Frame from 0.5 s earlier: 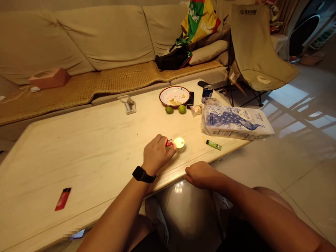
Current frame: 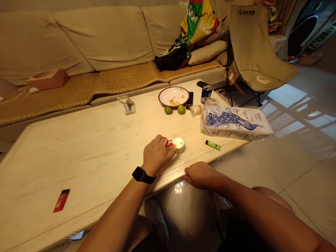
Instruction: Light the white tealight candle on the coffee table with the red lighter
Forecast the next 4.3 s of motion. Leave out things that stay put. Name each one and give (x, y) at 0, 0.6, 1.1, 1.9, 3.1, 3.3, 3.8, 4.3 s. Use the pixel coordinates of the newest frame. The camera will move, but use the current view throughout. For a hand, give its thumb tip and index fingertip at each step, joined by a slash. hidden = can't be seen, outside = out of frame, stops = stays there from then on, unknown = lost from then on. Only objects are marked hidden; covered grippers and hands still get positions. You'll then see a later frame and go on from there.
red lighter: (169, 143) (168, 144) (169, 143) (175, 143) (163, 144) (163, 144) (165, 144) (167, 144)

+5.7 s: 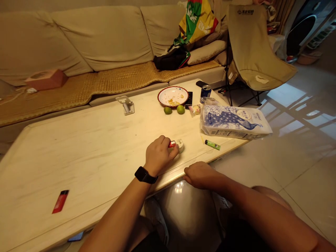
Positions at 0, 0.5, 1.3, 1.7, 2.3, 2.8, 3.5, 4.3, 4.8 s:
red lighter: (172, 144) (172, 144) (174, 143) (174, 144) (162, 145) (163, 147) (165, 147) (174, 143) (174, 144)
left hand: (175, 145)/(170, 147) (174, 145)/(169, 147) (176, 145)/(171, 146) (175, 146)/(171, 146) (167, 146)/(161, 149) (167, 148)/(161, 150) (169, 148)/(164, 150) (175, 144)/(171, 146) (175, 146)/(170, 146)

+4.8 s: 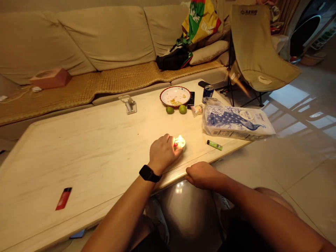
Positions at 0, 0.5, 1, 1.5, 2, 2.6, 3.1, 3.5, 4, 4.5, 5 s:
red lighter: (176, 143) (160, 145) (162, 146) (163, 147) (165, 146) (174, 143) (176, 143) (173, 142) (166, 145) (165, 142) (164, 141)
left hand: (177, 145)/(172, 146) (166, 146)/(159, 149) (167, 147)/(161, 150) (168, 147)/(162, 150) (170, 147)/(163, 150) (177, 144)/(172, 146) (178, 144)/(174, 146) (176, 144)/(171, 145) (171, 145)/(165, 148) (171, 144)/(165, 146) (169, 143)/(164, 145)

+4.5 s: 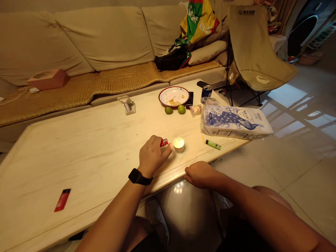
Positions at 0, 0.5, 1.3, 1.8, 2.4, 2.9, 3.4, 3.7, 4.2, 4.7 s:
red lighter: (164, 142) (163, 141) (163, 141) (166, 143) (171, 143) (176, 143) (174, 143) (166, 143) (160, 145) (161, 145)
left hand: (170, 144)/(163, 146) (168, 143)/(162, 145) (169, 143)/(163, 145) (171, 144)/(166, 147) (174, 144)/(169, 146) (177, 144)/(172, 146) (176, 145)/(171, 146) (171, 144)/(166, 146) (166, 146)/(160, 148) (165, 146)/(160, 149)

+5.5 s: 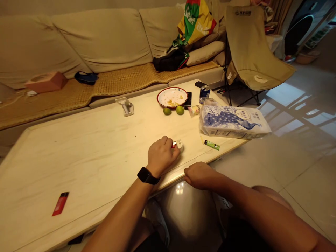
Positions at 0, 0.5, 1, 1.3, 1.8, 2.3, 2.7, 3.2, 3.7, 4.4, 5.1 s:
red lighter: (174, 144) (174, 144) (165, 146) (161, 147) (162, 146) (162, 147) (163, 147) (169, 145) (174, 144) (175, 145) (158, 145)
left hand: (176, 145)/(171, 148) (176, 146)/(172, 147) (170, 146)/(164, 149) (166, 147)/(160, 150) (166, 147)/(161, 150) (167, 147)/(161, 150) (167, 147)/(162, 150) (172, 146)/(167, 148) (175, 145)/(171, 148) (176, 146)/(172, 148) (164, 146)/(158, 149)

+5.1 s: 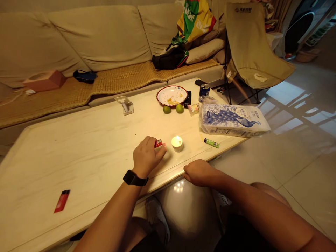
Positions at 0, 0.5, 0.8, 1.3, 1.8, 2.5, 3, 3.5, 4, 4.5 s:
red lighter: (158, 143) (158, 143) (159, 144) (161, 143) (170, 143) (174, 142) (175, 142) (168, 143) (162, 144) (163, 143)
left hand: (164, 144)/(158, 147) (164, 144)/(158, 147) (164, 145)/(158, 147) (165, 145)/(159, 147) (172, 144)/(168, 146) (176, 143)/(172, 145) (176, 144)/(172, 145) (172, 144)/(166, 146) (167, 145)/(161, 147) (168, 145)/(162, 147)

